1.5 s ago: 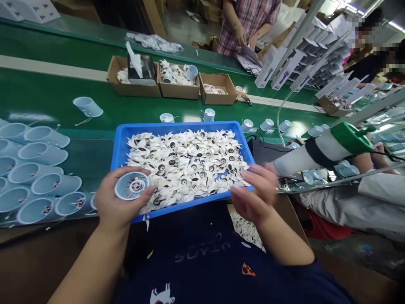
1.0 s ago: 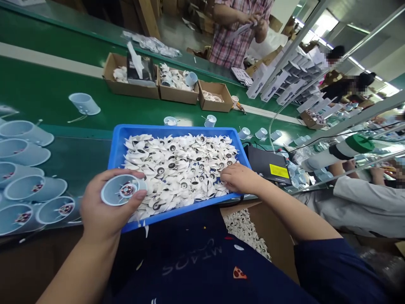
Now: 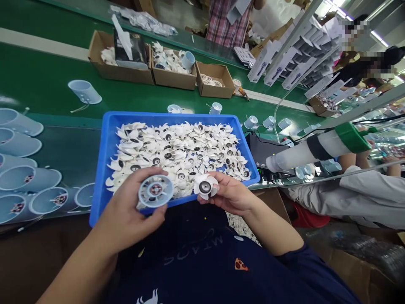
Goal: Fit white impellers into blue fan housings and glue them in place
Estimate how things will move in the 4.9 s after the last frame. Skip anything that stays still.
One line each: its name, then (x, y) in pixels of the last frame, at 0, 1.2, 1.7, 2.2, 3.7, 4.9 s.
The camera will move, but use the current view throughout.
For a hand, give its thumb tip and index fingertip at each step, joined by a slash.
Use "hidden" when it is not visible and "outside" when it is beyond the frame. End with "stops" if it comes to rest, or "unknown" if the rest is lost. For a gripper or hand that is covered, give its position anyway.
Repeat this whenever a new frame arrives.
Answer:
glue dispenser with green cap: (318, 148) (318, 148) (309, 145) (330, 155) (323, 148) (323, 148)
light blue fan housing: (155, 191) hidden (171, 106) stops
light blue fan housing: (85, 91) (85, 91) (134, 139) (177, 181) (119, 174) (127, 181)
right hand: (213, 188)/(202, 180) (247, 211)/(248, 205) (296, 154)/(303, 144) (314, 167)/(286, 144) (205, 184)/(201, 172) (190, 186)/(180, 177)

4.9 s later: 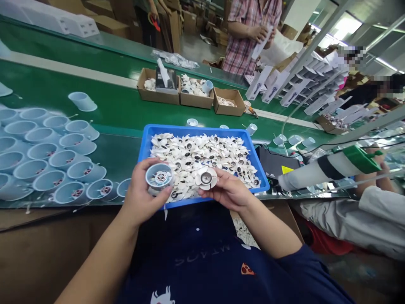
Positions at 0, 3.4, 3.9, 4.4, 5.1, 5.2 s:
glue dispenser with green cap: (329, 168) hidden hidden hidden (331, 139) (334, 140)
light blue fan housing: (159, 177) (173, 123) stops
light blue fan housing: hidden (131, 190) (138, 190) (148, 189) (222, 211) (223, 212)
left hand: (171, 184)/(159, 160) (131, 149)/(123, 146) (121, 200)/(134, 179) (148, 198)/(152, 169) (243, 209)/(240, 195) (243, 210)/(240, 197)

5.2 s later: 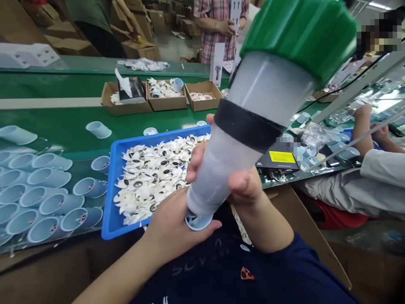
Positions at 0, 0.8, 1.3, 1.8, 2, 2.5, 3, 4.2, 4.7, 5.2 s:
glue dispenser with green cap: (247, 127) (264, 135) (264, 135) (264, 135) (264, 135) (264, 135) (264, 135) (283, 141) (283, 165) (284, 161)
light blue fan housing: (199, 220) (132, 208) (129, 211) (131, 200) (145, 203) (145, 206) (148, 205) (140, 107) (155, 127) (155, 127)
light blue fan housing: (99, 129) (99, 129) (99, 129) (99, 129) (99, 129) (99, 129) (99, 129) hidden hidden (96, 121)
left hand: (214, 216)/(205, 203) (154, 203)/(141, 192) (150, 205)/(137, 195) (150, 205)/(130, 184) (161, 207)/(146, 185) (162, 208)/(150, 185) (164, 209)/(154, 187) (149, 120)/(144, 111) unknown

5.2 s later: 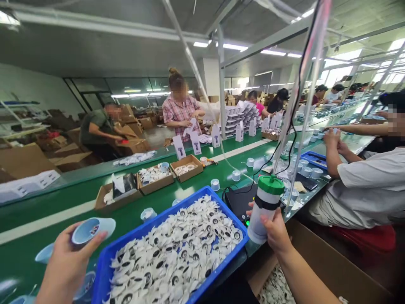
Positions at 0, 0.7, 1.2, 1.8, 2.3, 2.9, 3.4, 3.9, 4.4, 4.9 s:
glue dispenser with green cap: (266, 207) (220, 194) (227, 183) (285, 166) (285, 166) (285, 166) (285, 166) (285, 166) (285, 166) (261, 197)
light blue fan housing: (92, 231) outside outside outside outside outside outside (134, 206) (146, 207) (159, 214)
light blue fan housing: (46, 253) (46, 253) (46, 253) (46, 253) (46, 253) (46, 253) (46, 253) (46, 253) (46, 253) (77, 253)
white impeller: hidden hidden hidden hidden (169, 271) outside outside (141, 203) hidden hidden
left hand: (103, 229)/(95, 220) outside/(205, 301) outside/(213, 282) (148, 303)/(133, 294) outside outside outside/(154, 278) (148, 208)/(140, 199) (151, 211)/(148, 208) unknown
right hand: (260, 214)/(262, 203) (192, 257)/(180, 243) (205, 239)/(191, 234) (184, 265)/(174, 268) (170, 274)/(166, 271) outside outside/(166, 297) (217, 274)/(210, 270) (246, 248)/(240, 245) (252, 209)/(254, 196)

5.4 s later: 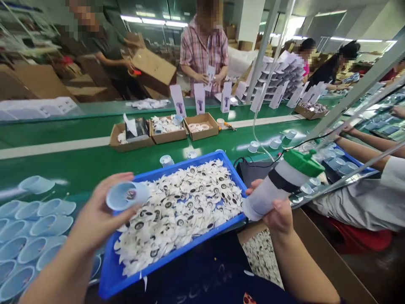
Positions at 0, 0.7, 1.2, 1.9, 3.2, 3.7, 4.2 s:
glue dispenser with green cap: (282, 182) (255, 176) (282, 174) (299, 169) (299, 169) (299, 169) (288, 175)
light blue fan housing: (127, 195) (209, 281) (151, 243) (120, 249) (151, 225) (135, 175) (135, 175)
left hand: (148, 212)/(146, 188) (225, 280)/(215, 270) (170, 242)/(159, 221) (142, 241)/(125, 231) (158, 232)/(150, 210) unknown
right hand: (273, 199)/(261, 180) (224, 265)/(205, 223) (265, 199)/(252, 182) (181, 205)/(180, 208) (224, 223)/(219, 214) (275, 210)/(284, 200) (277, 184)/(303, 168)

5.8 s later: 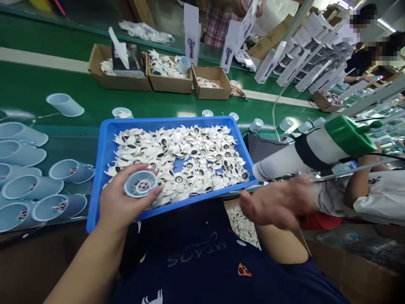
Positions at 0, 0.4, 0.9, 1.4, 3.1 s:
light blue fan housing: (140, 184) (145, 185) (141, 184) (177, 203) (135, 105)
light blue fan housing: (65, 105) (65, 105) (65, 105) (65, 105) (89, 96)
white impeller: hidden hidden (203, 169) (201, 191) hidden
left hand: (158, 185)/(144, 167) (161, 188)/(151, 170) (159, 185)/(147, 171) (185, 212)/(180, 181) (99, 81)/(82, 85)

